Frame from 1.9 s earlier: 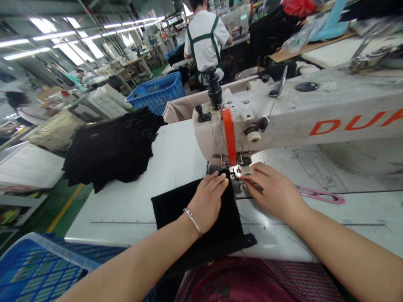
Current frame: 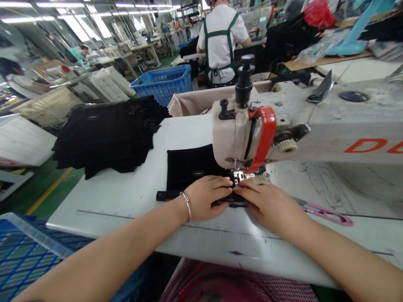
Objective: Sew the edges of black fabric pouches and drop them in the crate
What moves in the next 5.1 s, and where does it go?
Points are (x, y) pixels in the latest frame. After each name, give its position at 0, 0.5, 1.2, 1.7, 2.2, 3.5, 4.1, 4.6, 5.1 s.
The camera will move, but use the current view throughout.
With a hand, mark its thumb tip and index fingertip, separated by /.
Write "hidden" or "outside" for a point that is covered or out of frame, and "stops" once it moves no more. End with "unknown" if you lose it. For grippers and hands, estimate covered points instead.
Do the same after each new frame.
black fabric pouch: (198, 173) (199, 164) (200, 163) (199, 159) (199, 159) (1, 257) outside outside outside
left hand: (228, 203)/(235, 193) (226, 193)/(230, 192) (230, 188)/(233, 188) (230, 178)/(231, 179) (228, 178)/(231, 179) outside/(11, 278) (64, 253)/(59, 247) (124, 140)/(121, 131) (106, 125)/(103, 119)
right hand: (249, 199)/(233, 191) (252, 185)/(252, 187) (242, 193)/(234, 188) (243, 186)/(238, 181) (242, 184)/(238, 182) unknown

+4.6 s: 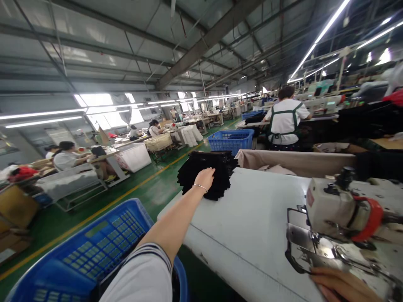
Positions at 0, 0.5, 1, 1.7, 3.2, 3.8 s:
black fabric pouch: (135, 282) (149, 272) (162, 262) hidden hidden hidden
black fabric pouch: hidden (211, 165) (248, 258) (299, 292) outside (271, 249)
left hand: (217, 176)/(216, 170) (215, 166)/(213, 162) (268, 263)/(266, 235) (292, 277)/(284, 259) (314, 298)/(307, 294) (311, 236)/(310, 233)

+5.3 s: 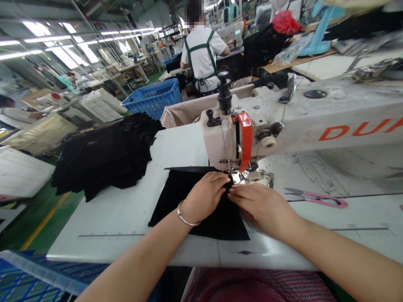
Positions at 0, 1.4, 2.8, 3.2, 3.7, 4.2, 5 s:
black fabric pouch: (198, 204) (197, 197) (199, 192) (197, 183) (194, 166) (193, 157) hidden
left hand: (228, 194)/(233, 182) (229, 223)/(240, 213) (232, 231)/(243, 229) (231, 219)/(239, 219) (227, 190)/(233, 191) (224, 175)/(228, 178) unknown
right hand: (243, 208)/(228, 201) (252, 243)/(242, 245) (259, 244)/(246, 241) (253, 231)/(237, 220) (245, 202)/(236, 192) (242, 193)/(235, 185) (253, 186)/(247, 181)

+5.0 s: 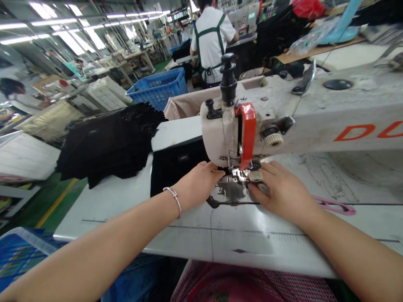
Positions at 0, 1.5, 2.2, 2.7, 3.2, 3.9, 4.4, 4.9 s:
black fabric pouch: hidden (205, 224) (205, 234) (211, 243) (207, 239) (211, 239) (210, 235) (210, 235)
right hand: (253, 185)/(248, 179) outside (224, 213)/(223, 194) (245, 301)/(250, 294) outside outside outside outside

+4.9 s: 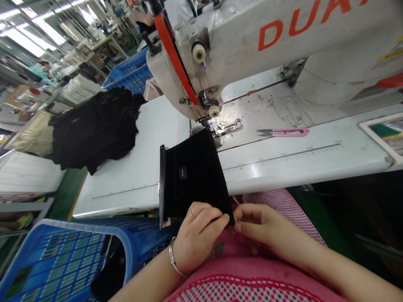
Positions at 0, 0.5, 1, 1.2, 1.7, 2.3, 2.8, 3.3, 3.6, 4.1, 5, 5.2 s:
black fabric pouch: (194, 178) (193, 177) (189, 164) (187, 158) (185, 140) (181, 123) (178, 115) (177, 116) (172, 127) (179, 169) (165, 153) (167, 133)
left hand: (220, 223)/(230, 220) (223, 226)/(232, 221) (217, 203)/(222, 202) (215, 195)/(221, 191) (212, 171)/(219, 169) (207, 145)/(214, 145) (202, 132)/(208, 136) (200, 134)/(205, 133) (198, 143)/(206, 133) (201, 147)/(208, 139) (197, 149)/(209, 133) (190, 145)/(207, 134)
right hand: (233, 224)/(237, 229) (245, 221)/(234, 220) (232, 202)/(221, 202) (228, 193)/(219, 192) (226, 173)/(215, 168) (220, 147)/(214, 143) (221, 140)/(214, 138) (225, 134)/(222, 133) (226, 134)/(223, 133) (226, 131)/(225, 130) (225, 127)/(231, 128) (227, 117)/(228, 116)

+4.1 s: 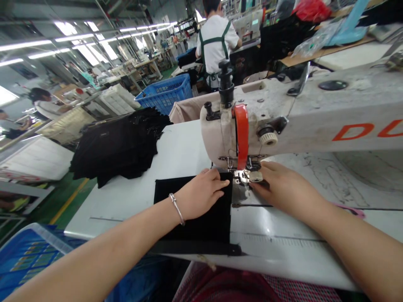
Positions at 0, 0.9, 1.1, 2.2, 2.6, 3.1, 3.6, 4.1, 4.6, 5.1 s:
black fabric pouch: (194, 214) (182, 190) (188, 167) (198, 221) (202, 227) (202, 213) (201, 214) (201, 189) (201, 169) (204, 160)
left hand: (224, 194)/(232, 184) (217, 193)/(234, 178) (209, 184)/(231, 177) (222, 197)/(238, 188) (226, 198)/(240, 190) (241, 264)/(244, 230) (244, 267)/(247, 237) (235, 226)/(240, 208) (231, 196)/(235, 185) (225, 186)/(229, 184)
right hand: (254, 182)/(252, 178) (255, 178)/(261, 180) (261, 170)/(260, 167) (260, 180)/(260, 181) (248, 202)/(236, 201) (266, 239)/(275, 256) (262, 228)/(258, 237) (255, 209)/(236, 206) (254, 196)/(237, 184) (254, 181)/(258, 183)

